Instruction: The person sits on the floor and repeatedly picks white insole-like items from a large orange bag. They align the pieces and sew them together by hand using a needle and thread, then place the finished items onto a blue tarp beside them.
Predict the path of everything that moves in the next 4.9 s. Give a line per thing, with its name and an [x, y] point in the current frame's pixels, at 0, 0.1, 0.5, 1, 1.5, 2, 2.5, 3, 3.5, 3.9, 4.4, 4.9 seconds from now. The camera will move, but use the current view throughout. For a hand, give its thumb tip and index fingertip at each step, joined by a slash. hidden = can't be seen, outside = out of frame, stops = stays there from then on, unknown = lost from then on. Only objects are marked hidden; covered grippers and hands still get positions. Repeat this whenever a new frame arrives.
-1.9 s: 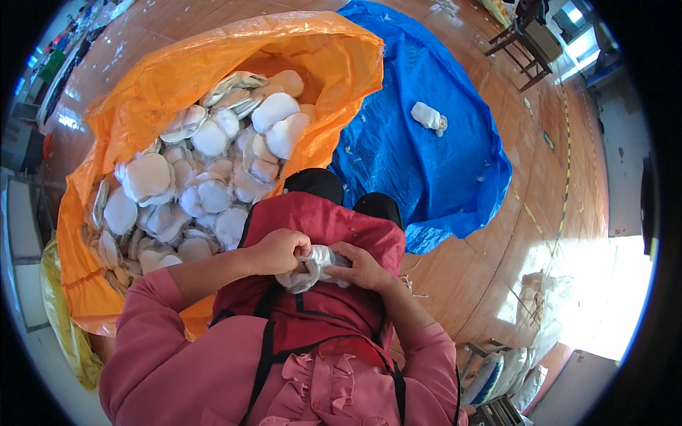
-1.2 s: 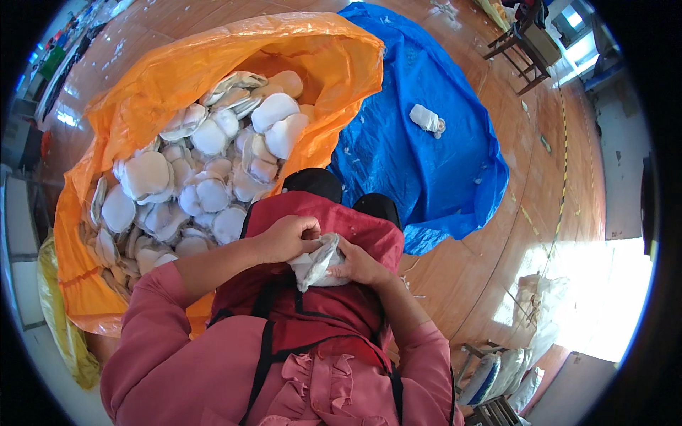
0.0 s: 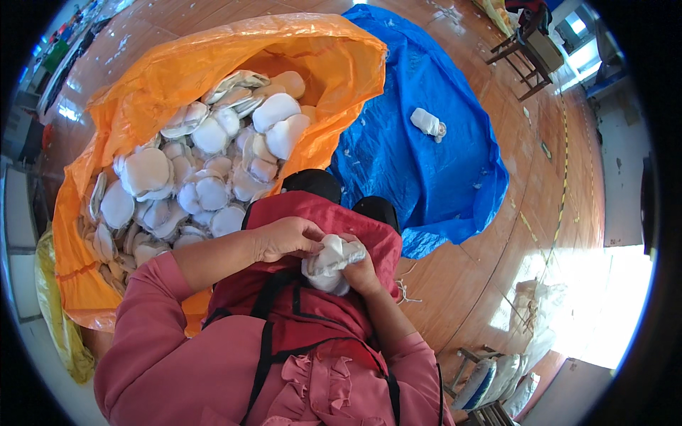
white fabric plush doll skin: [331, 264] [331, 266] [332, 266] [332, 259] [330, 259] [333, 263] [329, 262] [321, 269] [313, 273] [308, 267] stops
left hand: [324, 247]/[328, 242] [325, 256]/[329, 245] [326, 264]/[326, 250] [335, 243]/[330, 241] [335, 255]/[333, 240] [325, 262]/[332, 248] [326, 252]/[329, 242] [335, 257]/[336, 247] [311, 259]/[318, 255] [303, 257]/[304, 258] [296, 256]/[311, 243] [300, 252]/[302, 238]
right hand: [329, 259]/[334, 238] [325, 260]/[330, 241] [335, 275]/[342, 239] [337, 272]/[344, 252] [336, 256]/[345, 239] [341, 278]/[336, 240] [329, 264]/[338, 239] [325, 257]/[338, 243] [335, 266]/[327, 251] [313, 264]/[321, 250] [315, 252]/[323, 244] [313, 272]/[321, 244]

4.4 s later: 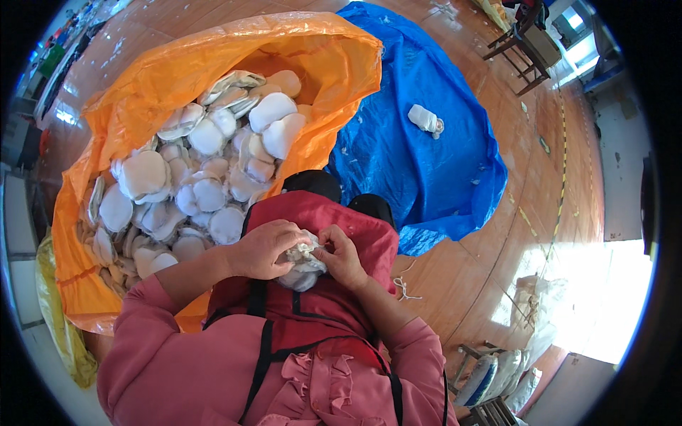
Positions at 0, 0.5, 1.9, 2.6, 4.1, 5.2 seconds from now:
white fabric plush doll skin: [303, 263] [306, 263] [306, 261] [313, 263] [319, 256] [328, 243]
left hand: [293, 257]/[308, 243] [297, 252]/[299, 239] [309, 246]/[306, 229] [316, 251]/[316, 235] [327, 241]/[323, 225] [318, 215]/[324, 214]
right hand: [313, 252]/[321, 244] [311, 272]/[318, 244] [321, 257]/[326, 238] [321, 253]/[328, 236] [333, 240]/[338, 233] [329, 243]/[338, 224]

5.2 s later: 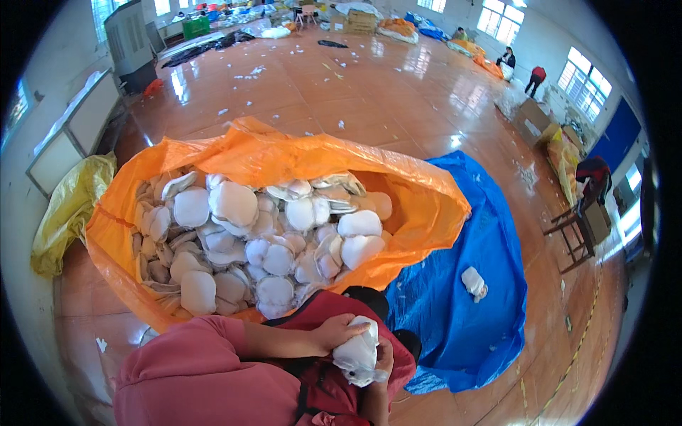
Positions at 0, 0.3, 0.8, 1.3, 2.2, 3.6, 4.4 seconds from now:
white fabric plush doll skin: [359, 350] [367, 366] [362, 346] [361, 366] [357, 367] [353, 373] [356, 374]
left hand: [367, 326]/[370, 328] [376, 344]/[378, 346] [367, 321]/[355, 319] [370, 353]/[365, 336] [375, 344]/[362, 342] [364, 352]/[358, 344] [366, 362]/[357, 355]
right hand: [358, 351]/[374, 340] [364, 352]/[368, 343] [381, 353]/[381, 343] [381, 348]/[364, 338] [362, 353]/[380, 340] [365, 351]/[361, 349] [373, 352]/[376, 344]

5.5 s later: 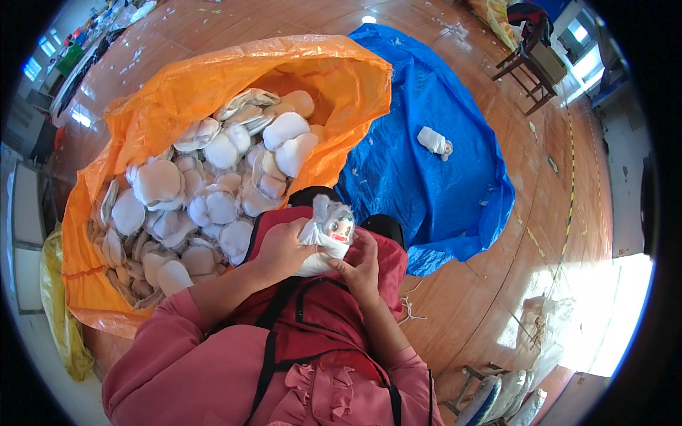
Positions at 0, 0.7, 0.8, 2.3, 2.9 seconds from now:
white fabric plush doll skin: [324, 239] [310, 249] [310, 250] [335, 268] [336, 275]
left hand: [324, 250]/[315, 227] [324, 242]/[304, 229] [325, 244]/[305, 230] [316, 282]/[314, 270] [314, 288]/[321, 263]
right hand: [329, 261]/[348, 236] [318, 271]/[321, 243] [319, 274]/[320, 244] [330, 285]/[321, 272] [319, 303]/[313, 287]

